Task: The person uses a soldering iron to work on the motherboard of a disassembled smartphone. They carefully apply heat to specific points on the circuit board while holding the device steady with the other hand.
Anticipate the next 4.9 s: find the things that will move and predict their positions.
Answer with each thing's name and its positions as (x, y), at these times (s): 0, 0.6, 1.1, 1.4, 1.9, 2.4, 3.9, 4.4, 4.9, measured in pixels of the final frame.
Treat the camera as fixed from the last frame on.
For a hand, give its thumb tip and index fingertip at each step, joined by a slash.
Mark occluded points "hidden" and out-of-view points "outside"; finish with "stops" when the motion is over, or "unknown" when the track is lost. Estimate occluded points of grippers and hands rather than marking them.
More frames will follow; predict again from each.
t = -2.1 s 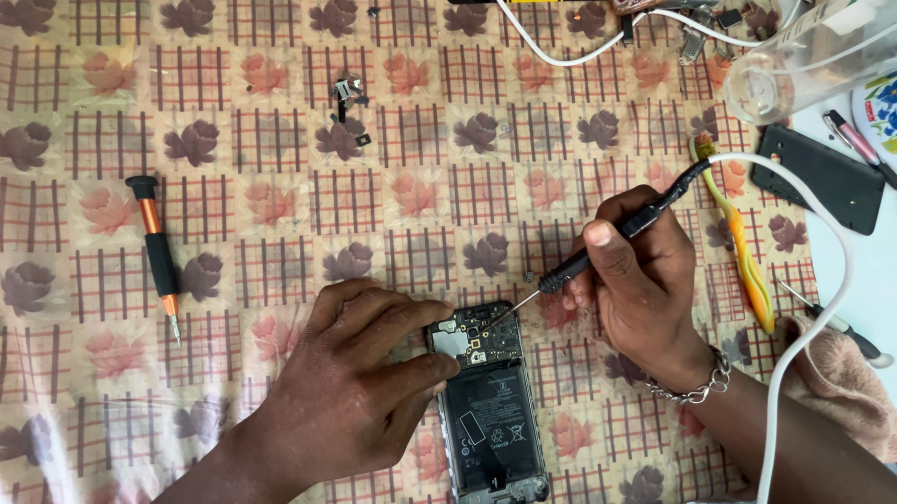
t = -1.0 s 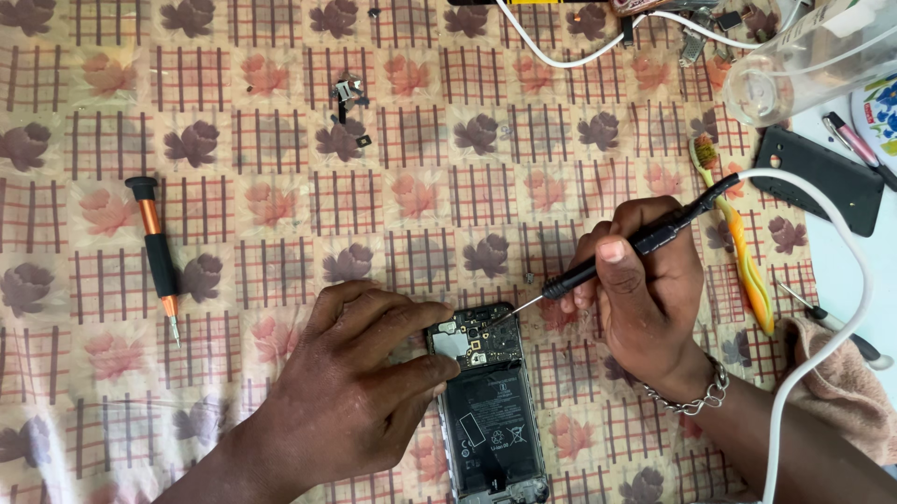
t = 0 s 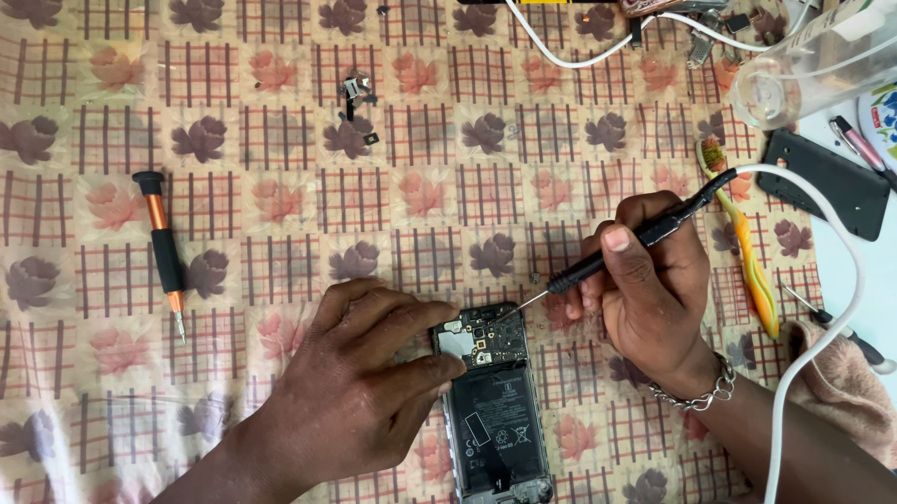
black soldering iron with white cord: (617, 252) (624, 256) (646, 322) (650, 402) (575, 441) (690, 273) (643, 263) (639, 263) (664, 242)
left hand: (452, 392)/(449, 375) (450, 390)/(450, 375) (445, 389)/(449, 374) (440, 389)/(449, 377) (436, 390)/(445, 377) (443, 386)/(450, 372) (485, 421)/(484, 347) (481, 396)/(485, 347) (447, 400)/(433, 364)
right hand: (617, 236)/(619, 240) (620, 241)/(627, 247) (609, 310)/(636, 338) (586, 392)/(634, 394) (544, 454)/(600, 450) (735, 266)/(706, 266) (703, 224)/(647, 246) (700, 226)/(646, 244) (730, 225)/(672, 234)

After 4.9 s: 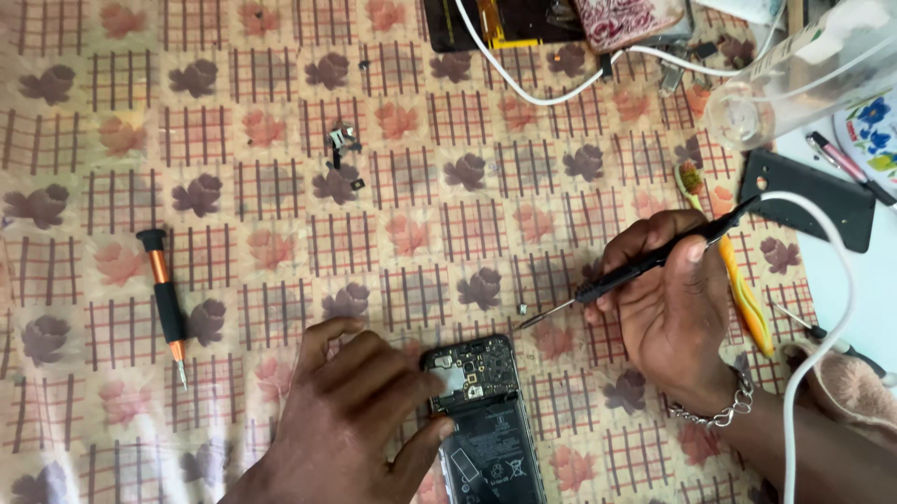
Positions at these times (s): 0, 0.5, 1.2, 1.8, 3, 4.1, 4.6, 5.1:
left hand: (449, 423)/(435, 388) (436, 431)/(425, 414) (444, 416)/(428, 408) (448, 422)/(436, 400) (448, 417)/(439, 394) stops
right hand: (706, 241)/(655, 252) (685, 259)/(643, 256) (686, 249)/(637, 252) (682, 249)/(635, 251) (697, 236)/(646, 258) (688, 257)/(640, 263) (684, 255)/(639, 261) (676, 255)/(636, 260)

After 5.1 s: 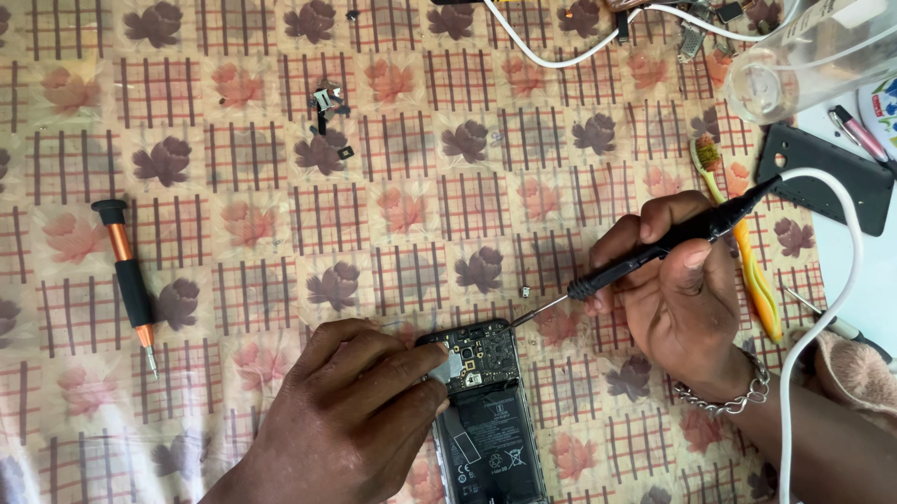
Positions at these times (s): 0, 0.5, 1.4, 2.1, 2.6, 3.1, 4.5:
right hand: (701, 242)/(650, 245) (718, 257)/(658, 253) (728, 259)/(664, 249) (721, 249)/(660, 250) (714, 240)/(656, 247) (713, 228)/(650, 247) (703, 226)/(649, 241)

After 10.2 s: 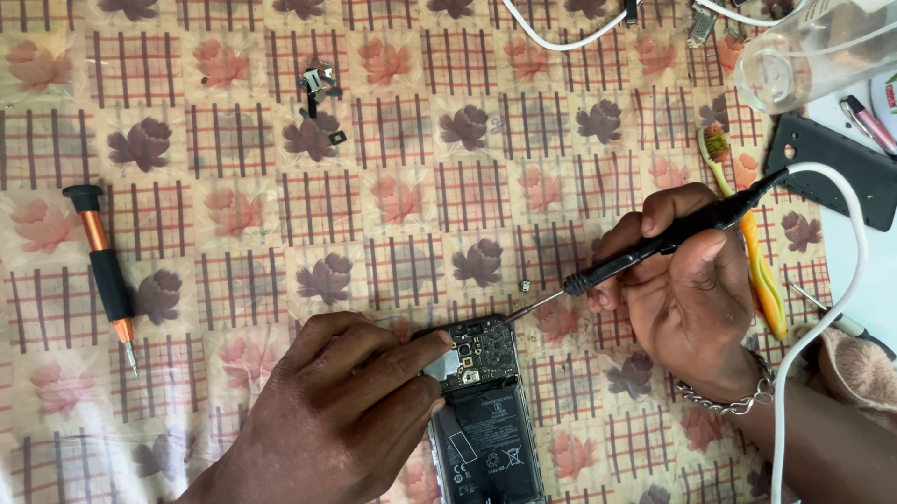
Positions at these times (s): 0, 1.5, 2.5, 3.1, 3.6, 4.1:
black soldering iron with white cord: (648, 246) (679, 290) stops
right hand: (720, 234)/(653, 241) (721, 323)/(677, 278) (726, 310)/(684, 267) (727, 309)/(677, 272) stops

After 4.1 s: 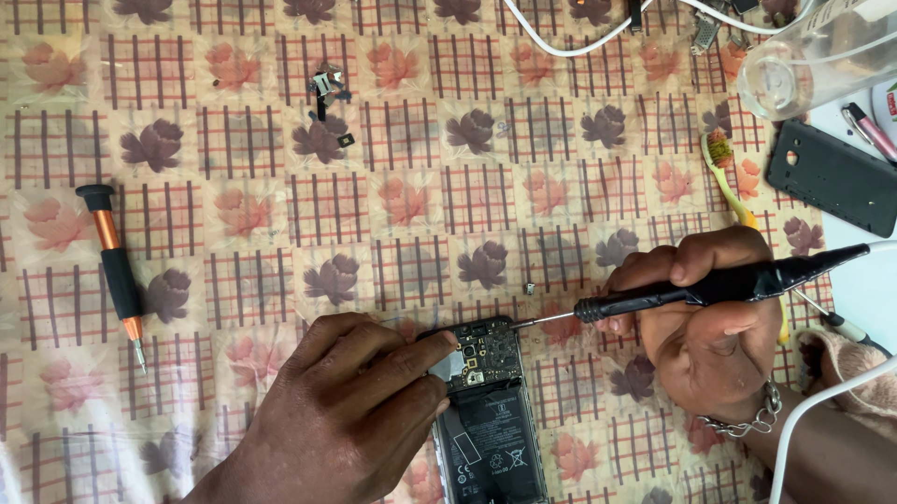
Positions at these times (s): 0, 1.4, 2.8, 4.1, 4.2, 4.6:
black soldering iron with white cord: (680, 291) (681, 290) (652, 247) (661, 256) stops
left hand: (437, 415)/(430, 390) (436, 412)/(430, 390) (443, 420)/(432, 391) (445, 457)/(416, 442) (445, 460)/(423, 446) (444, 460)/(434, 450)
right hand: (735, 312)/(681, 276) (737, 310)/(681, 275) (705, 230)/(653, 234) (671, 255)/(649, 235) (665, 252)/(647, 235) (661, 252)/(647, 240)

